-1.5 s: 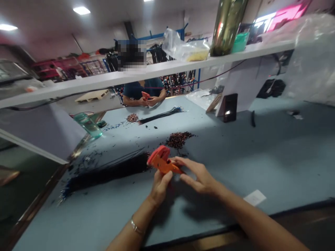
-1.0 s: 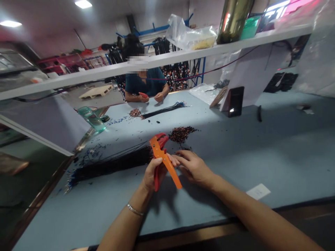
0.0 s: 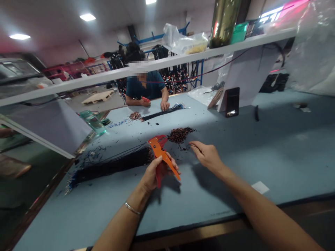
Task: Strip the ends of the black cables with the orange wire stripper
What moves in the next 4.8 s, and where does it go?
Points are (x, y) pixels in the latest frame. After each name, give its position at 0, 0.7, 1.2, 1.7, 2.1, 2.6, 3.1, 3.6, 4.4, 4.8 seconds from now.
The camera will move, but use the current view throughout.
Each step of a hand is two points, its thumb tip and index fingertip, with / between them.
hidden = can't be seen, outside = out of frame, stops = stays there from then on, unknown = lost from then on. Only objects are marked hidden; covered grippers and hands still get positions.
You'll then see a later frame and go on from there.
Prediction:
orange wire stripper: (161, 156) (167, 160) (167, 160) (170, 159) (172, 163) (176, 166) (176, 165) (176, 166) stops
short black cable: (193, 146) (186, 155) (182, 164) (197, 151) (198, 150) (198, 153) (199, 153) (200, 154) stops
left hand: (163, 157)/(170, 158) (174, 165)/(176, 160) (174, 168)/(178, 164) (173, 175)/(179, 157) (174, 180)/(184, 159) (177, 186)/(191, 169) (180, 185)/(190, 175) (183, 184)/(191, 175) (183, 184)/(191, 176) (185, 184)/(188, 180)
right hand: (193, 145)/(188, 144) (196, 153)/(190, 146) (186, 167)/(174, 158) (193, 150)/(192, 153) (195, 148)/(195, 152) (194, 151)/(194, 155) (194, 152)/(194, 156) stops

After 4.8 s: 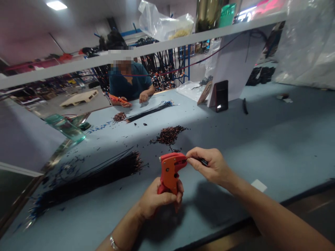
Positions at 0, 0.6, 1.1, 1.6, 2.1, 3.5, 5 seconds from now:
left hand: (179, 199)/(182, 191) (181, 197)/(179, 194) (181, 192)/(173, 200) (181, 193)/(175, 198) (176, 193)/(183, 185) (180, 198)/(185, 189) (181, 196)/(183, 194)

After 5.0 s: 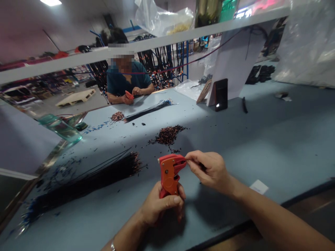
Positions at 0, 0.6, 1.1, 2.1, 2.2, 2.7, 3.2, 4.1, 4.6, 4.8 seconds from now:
left hand: (181, 199)/(183, 197) (181, 200)/(183, 197) (183, 198)/(179, 203) (181, 197)/(180, 198) (181, 197)/(181, 196) (182, 198)/(183, 195) (182, 202)/(184, 196) (180, 204)/(184, 196) (183, 205)/(184, 202) (184, 205)/(182, 207)
right hand: (189, 160)/(186, 163) (189, 160)/(186, 162) (189, 159)/(186, 161) (190, 155)/(187, 158) (189, 156)/(186, 159) (189, 159)/(185, 161) (188, 158)/(185, 162) (187, 158)/(190, 168) stops

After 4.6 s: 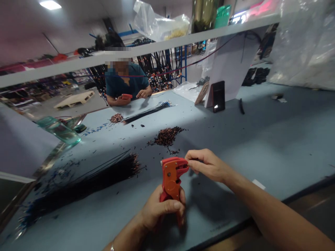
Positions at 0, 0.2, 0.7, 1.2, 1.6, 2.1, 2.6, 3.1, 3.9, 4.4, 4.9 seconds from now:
orange wire stripper: (172, 182) (172, 181) (171, 180) (170, 177) (170, 177) (170, 177) (170, 176) (171, 177) (167, 173) (168, 174) (170, 175)
short black cable: (193, 160) (193, 160) (194, 159) (195, 159) (193, 160) (193, 161) (192, 159) (192, 159) (191, 165) (188, 172) (185, 174)
left hand: (181, 205)/(183, 203) (182, 205)/(181, 208) (182, 201)/(177, 207) (180, 194)/(174, 202) (182, 198)/(179, 200) (181, 198)/(180, 197) (180, 198)/(180, 195) (181, 200)/(181, 196) (178, 196)/(181, 189) (180, 197)/(182, 191) (182, 198)/(184, 197)
right hand: (187, 162)/(191, 169) (187, 162)/(190, 170) (187, 161)/(191, 168) (187, 161)/(189, 167) (186, 161)/(187, 166) (187, 161)/(185, 165) (185, 159)/(183, 163) (186, 159)/(184, 162) (188, 163)/(189, 168) (184, 171)/(185, 175) (185, 171)/(186, 179)

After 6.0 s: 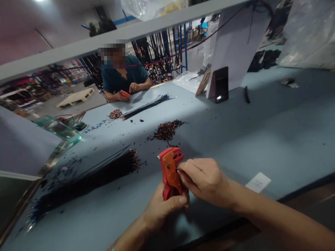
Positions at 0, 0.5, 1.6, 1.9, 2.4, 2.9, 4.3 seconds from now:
orange wire stripper: (172, 174) (172, 174) (166, 170) (158, 166) (143, 161) (158, 165) (167, 175)
short black cable: (182, 172) (182, 173) (181, 172) (183, 163) (193, 152) (188, 149) (192, 155)
left hand: (188, 198)/(186, 198) (189, 197)/(186, 199) (181, 182)/(173, 192) (173, 179)/(172, 175) (152, 167)/(156, 164) (166, 182)/(169, 176) (174, 201)/(181, 191)
right hand: (184, 170)/(183, 178) (182, 171)/(181, 180) (180, 170)/(181, 177) (181, 163)/(181, 167) (181, 171)/(182, 176) (185, 149)/(181, 152) (186, 155)/(187, 161)

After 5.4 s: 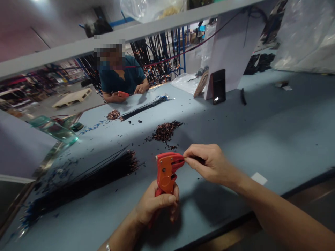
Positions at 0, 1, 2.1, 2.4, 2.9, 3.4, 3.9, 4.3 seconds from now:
orange wire stripper: (166, 177) (164, 175) (166, 175) (169, 177) (159, 172) (156, 170) (156, 170) (153, 168)
short black cable: (194, 158) (192, 157) (185, 157) (186, 159) (186, 163) (176, 183) (174, 185) (177, 175)
left hand: (177, 198)/(176, 202) (174, 195)/(170, 200) (176, 197)/(179, 192) (177, 202)/(180, 196) (172, 193)/(174, 184) (172, 185)/(170, 177) (172, 184)/(170, 176) (170, 181)/(168, 174)
right hand: (186, 157)/(185, 164) (185, 157)/(184, 162) (184, 156)/(190, 164) (186, 159)/(194, 162) (184, 162)/(189, 168) (176, 181)/(180, 187) (177, 184)/(183, 192) (180, 175)/(186, 184)

